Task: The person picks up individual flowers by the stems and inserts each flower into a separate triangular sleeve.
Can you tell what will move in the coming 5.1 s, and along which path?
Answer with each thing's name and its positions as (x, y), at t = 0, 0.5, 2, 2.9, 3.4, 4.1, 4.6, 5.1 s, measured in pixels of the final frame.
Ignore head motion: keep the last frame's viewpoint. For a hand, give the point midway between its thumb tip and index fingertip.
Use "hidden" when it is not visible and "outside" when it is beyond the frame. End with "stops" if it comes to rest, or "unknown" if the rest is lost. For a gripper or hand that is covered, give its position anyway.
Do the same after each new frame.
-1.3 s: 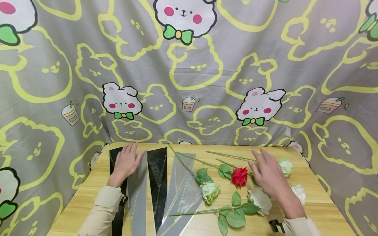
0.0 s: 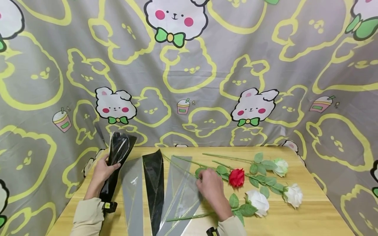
black triangular flower sleeve: (115, 167) (134, 163) (167, 170) (173, 176) (176, 176) (183, 172) (184, 174) (184, 176)
pale green rose: (198, 174) (214, 171) (226, 150) (264, 124) (299, 89) (258, 103) (236, 106) (215, 122)
left hand: (114, 160) (134, 140) (167, 152) (181, 158) (189, 161) (192, 166) (194, 168) (196, 164)
right hand: (201, 184) (213, 165) (229, 146) (267, 123) (298, 94) (260, 102) (239, 107) (218, 124)

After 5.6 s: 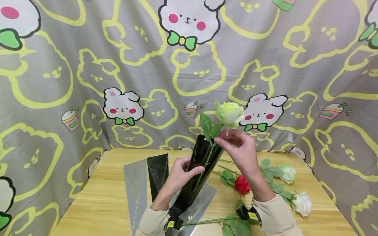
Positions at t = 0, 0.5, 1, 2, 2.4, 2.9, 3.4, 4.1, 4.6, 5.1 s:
black triangular flower sleeve: (196, 177) (198, 177) (196, 180) (201, 178) (201, 181) (196, 179) (191, 173) (198, 173) (204, 175) (203, 174)
pale green rose: (216, 132) (215, 134) (213, 144) (216, 137) (214, 145) (206, 144) (201, 139) (208, 127) (208, 133) (207, 134)
left hand: (204, 166) (202, 162) (194, 165) (198, 148) (199, 147) (197, 145) (188, 140) (191, 127) (196, 130) (197, 132)
right hand: (219, 139) (216, 139) (213, 142) (215, 131) (214, 140) (207, 139) (221, 134) (218, 128) (223, 129) (226, 127)

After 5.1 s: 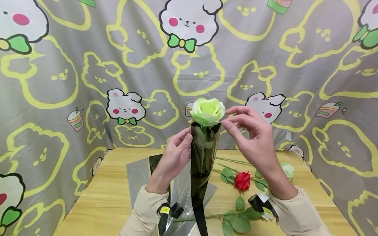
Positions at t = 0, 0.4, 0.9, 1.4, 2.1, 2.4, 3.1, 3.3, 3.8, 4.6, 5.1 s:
pale green rose: (206, 131) (207, 130) (207, 131) (207, 136) (204, 136) (204, 137) (201, 140) (201, 142) (201, 144) (196, 137) (200, 135)
left hand: (196, 130) (200, 133) (201, 134) (199, 135) (194, 134) (194, 134) (190, 131) (191, 132) (194, 126) (179, 121) (184, 132)
right hand: (223, 125) (215, 128) (211, 127) (213, 132) (225, 133) (220, 132) (219, 133) (218, 135) stops

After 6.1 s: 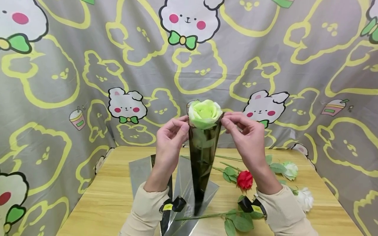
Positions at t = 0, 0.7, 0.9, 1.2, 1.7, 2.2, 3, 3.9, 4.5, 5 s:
black triangular flower sleeve: (202, 159) (203, 151) (204, 148) (203, 147) (202, 143) (200, 142) (198, 142) (158, 176) (169, 192) (168, 189)
pale green rose: (204, 131) (205, 125) (207, 125) (206, 129) (204, 133) (202, 136) (195, 134) (161, 146) (175, 160) (171, 160)
white rose: (239, 212) (239, 212) (239, 212) (239, 212) (239, 212) (239, 212) (239, 212) (239, 212) (243, 213) (248, 215)
left hand: (187, 126) (188, 116) (189, 114) (190, 112) (190, 110) (185, 107) (199, 141) (162, 171) (174, 180) (156, 174)
right hand: (221, 123) (227, 111) (229, 109) (227, 110) (228, 105) (223, 108) (212, 95) (222, 176) (222, 214) (224, 222)

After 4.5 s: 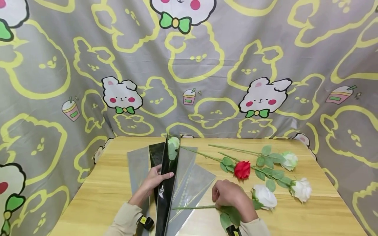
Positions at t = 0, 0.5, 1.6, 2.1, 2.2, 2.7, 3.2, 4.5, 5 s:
black triangular flower sleeve: (166, 184) (166, 169) stops
white rose: (237, 206) (243, 208) (252, 174) (249, 163) (251, 159) (247, 143) (252, 137) (270, 125) (249, 125)
frosted gray triangular flower sleeve: (138, 175) (138, 175) (153, 170) (187, 155) (186, 160) (197, 167) (200, 168) (207, 171) (209, 173)
left hand: (171, 172) (153, 166) (134, 143) (167, 132) (178, 137) (199, 149) (204, 154) (216, 162) (220, 163)
right hand: (218, 206) (220, 213) (241, 165) (257, 159) (262, 157) (247, 155) (253, 146) (252, 144) (238, 147)

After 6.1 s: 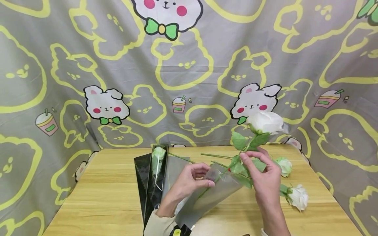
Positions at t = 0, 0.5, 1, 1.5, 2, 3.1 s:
white rose: (248, 148) (247, 149) (248, 149) (243, 150) (222, 154) (215, 143)
frosted gray triangular flower sleeve: (207, 195) (210, 198) (211, 198) (211, 197) (208, 195) (200, 184)
left hand: (215, 180) (215, 176) (213, 177) (213, 176) (208, 169) (200, 157)
right hand: (244, 156) (243, 157) (246, 157) (240, 159) (222, 166) (217, 149)

